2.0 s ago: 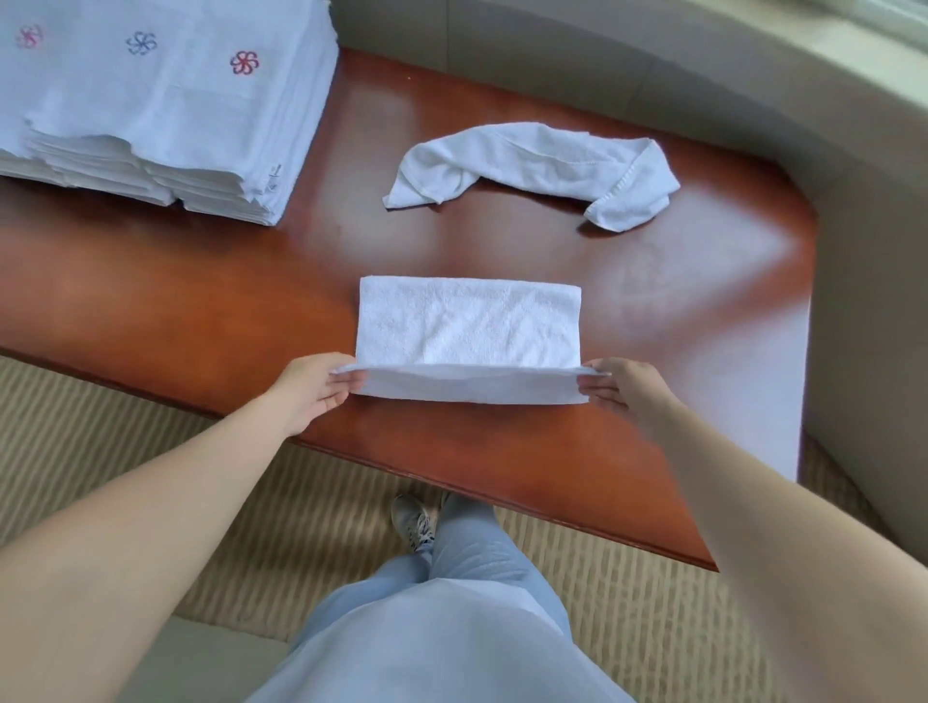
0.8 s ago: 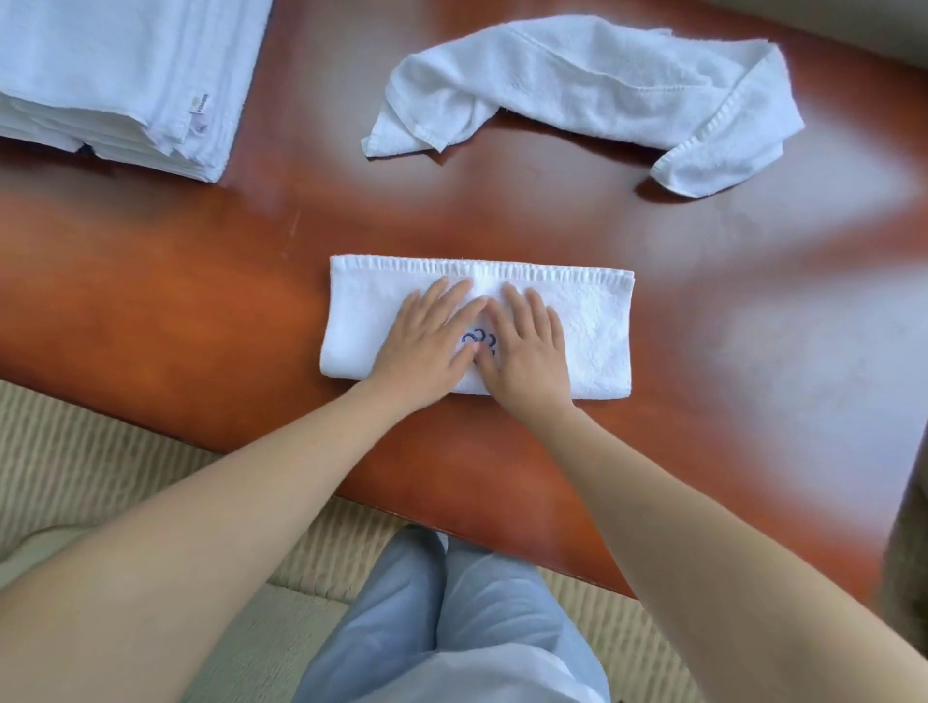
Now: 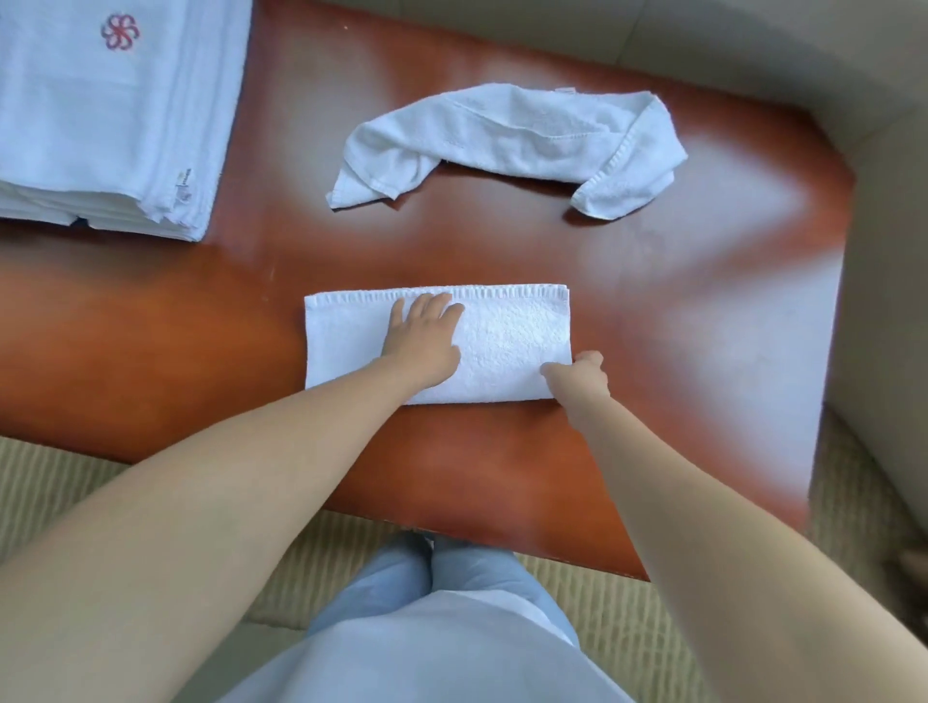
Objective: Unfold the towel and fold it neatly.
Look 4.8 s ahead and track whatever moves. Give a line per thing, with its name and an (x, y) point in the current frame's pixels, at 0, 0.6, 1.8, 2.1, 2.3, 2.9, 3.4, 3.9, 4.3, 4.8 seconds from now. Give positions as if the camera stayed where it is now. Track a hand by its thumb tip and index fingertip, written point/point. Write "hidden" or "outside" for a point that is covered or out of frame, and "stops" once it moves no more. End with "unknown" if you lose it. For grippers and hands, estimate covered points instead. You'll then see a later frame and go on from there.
white towel with blue flower: (464, 345) (477, 362) outside outside outside outside outside outside outside outside
left hand: (449, 343)/(455, 303) (534, 295)/(542, 296) outside outside outside outside outside outside outside outside
right hand: (550, 371)/(579, 363) (554, 380)/(556, 382) outside outside outside outside outside outside outside outside

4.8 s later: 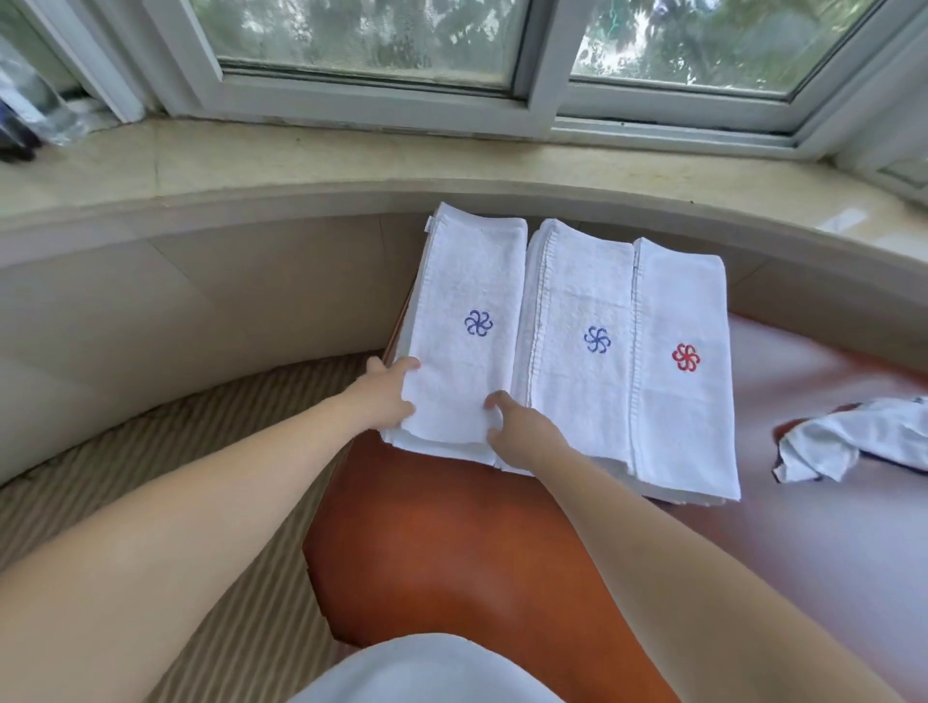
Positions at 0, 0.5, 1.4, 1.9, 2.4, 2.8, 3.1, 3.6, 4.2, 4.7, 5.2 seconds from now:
white towel with blue flower: (467, 326) outside stops
white towel with red flower: (863, 435) (863, 435) (863, 435) (863, 435) (887, 426) (869, 438) (890, 481) (891, 626) (832, 617) (877, 659) (777, 580)
left hand: (407, 405)/(418, 367) (540, 504)/(550, 465) outside outside outside (906, 481)/(908, 484) outside outside outside outside outside
right hand: (500, 431)/(490, 407) (615, 531)/(608, 491) outside outside outside outside outside outside outside outside outside

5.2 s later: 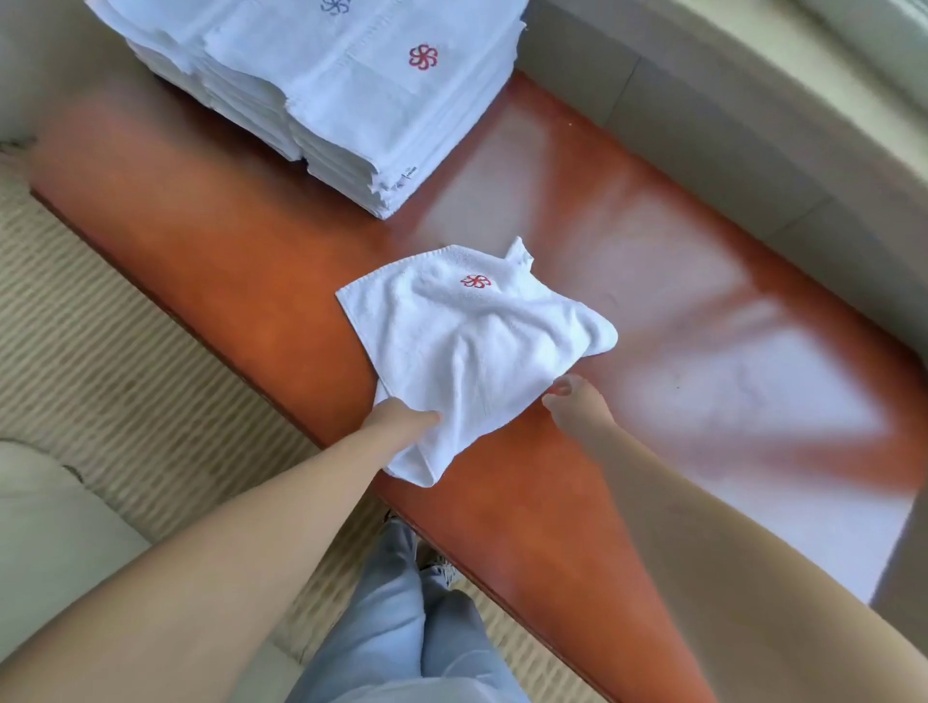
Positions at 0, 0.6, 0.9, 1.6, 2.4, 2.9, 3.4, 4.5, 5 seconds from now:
white towel with red flower: (467, 348) (465, 351) (533, 375) (670, 420) (707, 398) (714, 405) (690, 416) (552, 402) (560, 398)
left hand: (439, 412)/(414, 417) (404, 401)/(410, 403) (396, 309)/(396, 311) (436, 168)/(440, 181) (503, 299)/(522, 275) (526, 206)/(479, 227) (456, 267)/(452, 294) (412, 425)/(398, 393) (443, 385)/(432, 374)
right hand: (548, 400)/(551, 386) (589, 355)/(593, 362) (729, 337)/(728, 344) outside outside outside outside (641, 553)/(668, 535) (664, 527)/(668, 528)

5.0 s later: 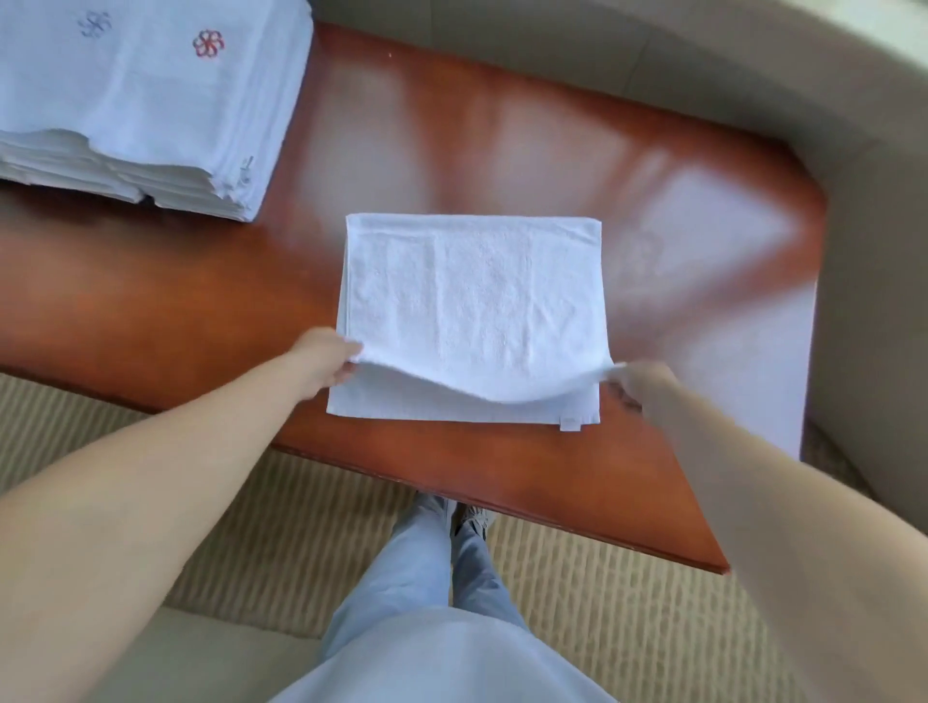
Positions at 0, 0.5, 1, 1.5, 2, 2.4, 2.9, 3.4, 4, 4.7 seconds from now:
white towel with red flower: (473, 312) (471, 291) (470, 320) (468, 319) (467, 324) (480, 299) (502, 133) (484, 354) (484, 311) (484, 297)
left hand: (362, 346)/(352, 341) (327, 302)/(324, 301) (332, 391)/(322, 401) (332, 408)/(324, 400) (341, 403)/(333, 403) (300, 267)/(296, 250) (245, 89)/(245, 70) (363, 454)/(366, 433) (345, 279)/(351, 277) (367, 265)/(372, 260)
right hand: (606, 381)/(608, 381) (617, 326)/(628, 329) (593, 416)/(593, 417) (591, 419)/(600, 414) (589, 416)/(594, 418) (683, 259)/(675, 239) (798, 107)/(789, 66) (618, 457)/(607, 439) (635, 306)/(617, 302) (605, 264)/(589, 271)

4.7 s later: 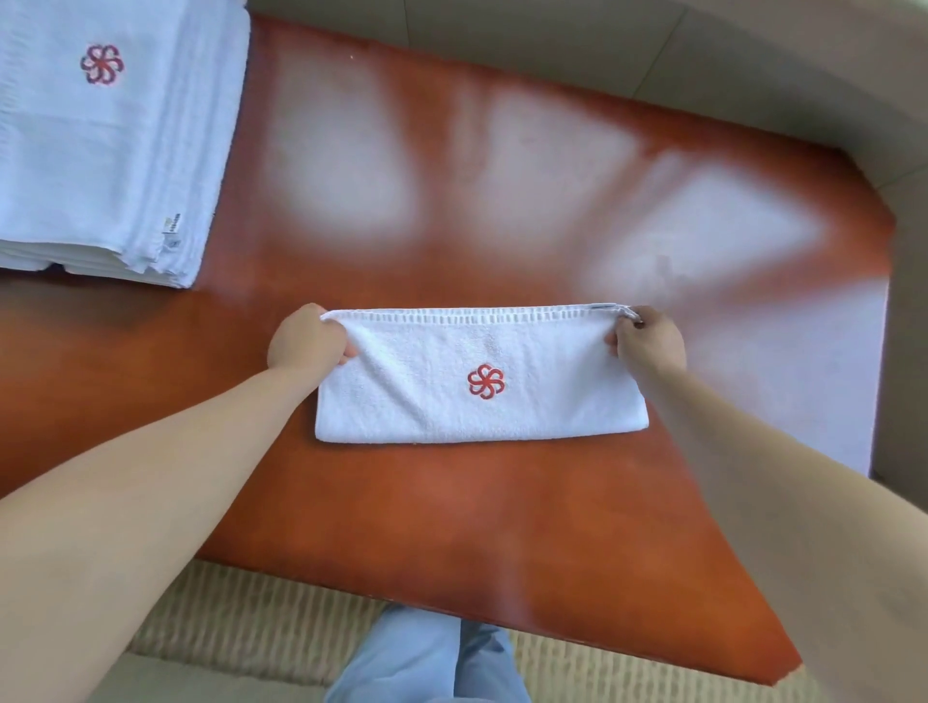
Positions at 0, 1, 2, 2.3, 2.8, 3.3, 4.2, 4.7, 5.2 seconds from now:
white towel with red flower: (483, 375) (486, 377) (519, 393) (530, 393) (535, 513) outside outside outside outside
left hand: (335, 344)/(341, 334) (414, 370)/(391, 329) (603, 332)/(609, 327) (601, 308)/(612, 296) (413, 302)/(408, 241) unknown
right hand: (631, 327)/(612, 335) (592, 371)/(609, 333) (621, 418)/(621, 423) (666, 412)/(676, 406) (739, 352)/(753, 297) unknown

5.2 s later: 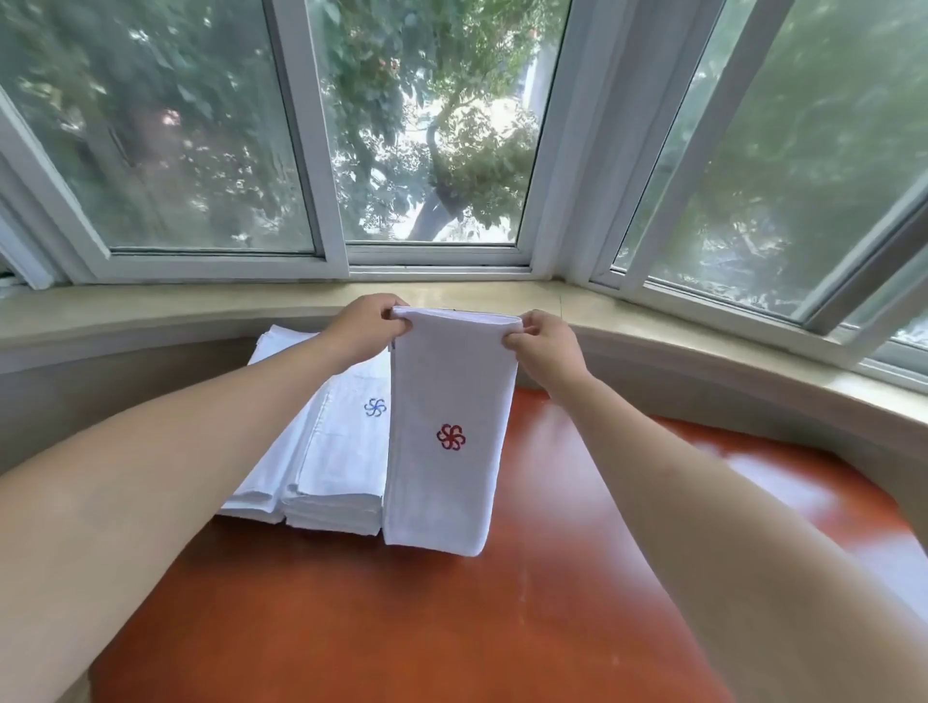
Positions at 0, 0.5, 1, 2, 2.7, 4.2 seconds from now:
white towel with red flower: (450, 432) (443, 394) (447, 399) (446, 407) (447, 417) (450, 415)
left hand: (406, 323)/(409, 326) (423, 306)/(420, 304) (425, 327)/(425, 326) (436, 406)/(447, 377) (402, 502)/(410, 472) (422, 482)/(420, 476)
right hand: (509, 342)/(511, 338) (503, 315)/(499, 317) (490, 329)/(486, 331) (471, 409)/(469, 386) (448, 540)/(451, 497) (478, 543)/(476, 527)

